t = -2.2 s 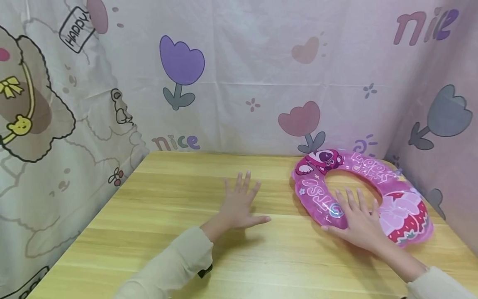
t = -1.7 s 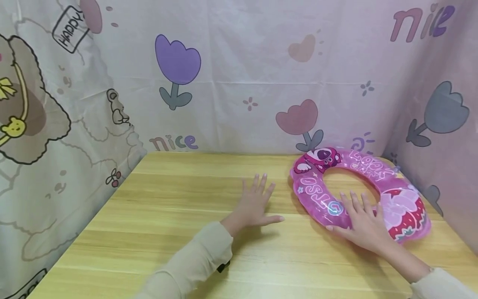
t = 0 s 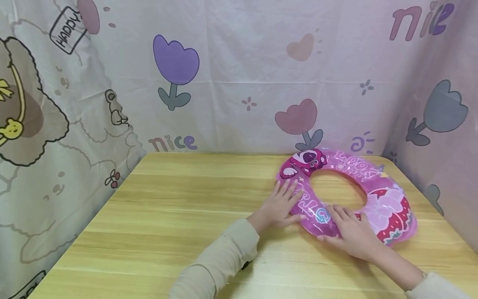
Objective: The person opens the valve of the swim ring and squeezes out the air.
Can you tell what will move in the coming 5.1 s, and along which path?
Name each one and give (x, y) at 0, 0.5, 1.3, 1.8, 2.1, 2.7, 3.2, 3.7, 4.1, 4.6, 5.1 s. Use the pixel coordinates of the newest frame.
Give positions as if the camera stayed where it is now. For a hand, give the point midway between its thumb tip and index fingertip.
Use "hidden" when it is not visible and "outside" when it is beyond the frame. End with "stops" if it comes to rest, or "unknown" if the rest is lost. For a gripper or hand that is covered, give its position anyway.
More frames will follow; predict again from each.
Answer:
pink inflatable swim ring: (346, 198) (339, 199) (326, 200) (317, 202) (313, 202) (302, 204) (295, 204) (289, 202) (287, 202) (286, 202) (283, 202)
right hand: (319, 223) (313, 225) (297, 221) (290, 220) (289, 220) (303, 213) (305, 212) (303, 218) (300, 220) (295, 220) (288, 220)

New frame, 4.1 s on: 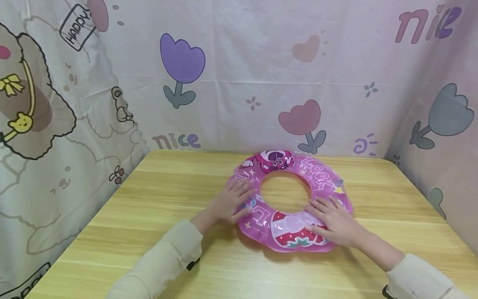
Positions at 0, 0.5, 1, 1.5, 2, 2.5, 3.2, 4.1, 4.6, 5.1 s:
pink inflatable swim ring: (290, 201) (288, 201) (285, 201) (284, 202) (281, 201) (281, 201) (280, 202) (276, 201) (274, 200) (271, 200)
left hand: (250, 202) (259, 217) (267, 222) (266, 224) (260, 223) (256, 223) (247, 215) (239, 201) (240, 202) (259, 218)
right hand: (302, 220) (297, 219) (290, 219) (288, 222) (296, 224) (299, 221) (297, 226) (284, 231) (294, 212) (312, 206)

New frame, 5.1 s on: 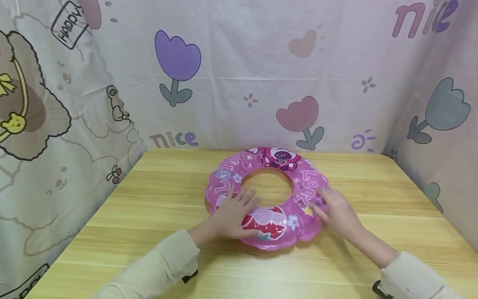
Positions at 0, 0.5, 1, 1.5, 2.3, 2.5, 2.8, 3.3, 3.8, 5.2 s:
right hand: (309, 203) (310, 206) (312, 205) (315, 204) (316, 203) (316, 202) (316, 202) (313, 202) (312, 205) (325, 195)

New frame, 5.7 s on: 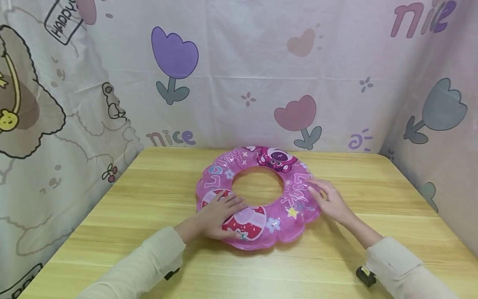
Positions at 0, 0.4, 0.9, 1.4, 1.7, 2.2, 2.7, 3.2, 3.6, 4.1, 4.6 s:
right hand: (305, 186) (294, 189) (295, 195) (296, 204) (295, 207) (291, 202) (290, 203) stops

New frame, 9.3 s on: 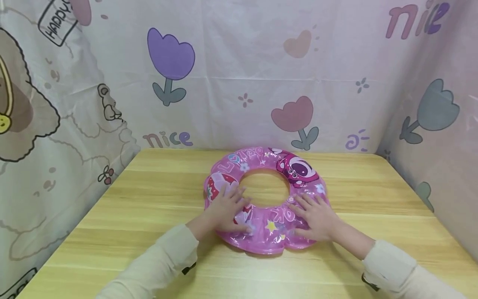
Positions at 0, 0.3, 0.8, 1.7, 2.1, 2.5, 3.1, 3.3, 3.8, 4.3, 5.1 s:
left hand: (247, 216) (238, 209) (251, 217) unknown
right hand: (286, 220) (285, 224) (276, 221) (270, 229) (270, 232) (269, 233) (270, 235) (270, 236) (270, 235) (270, 235) (284, 223)

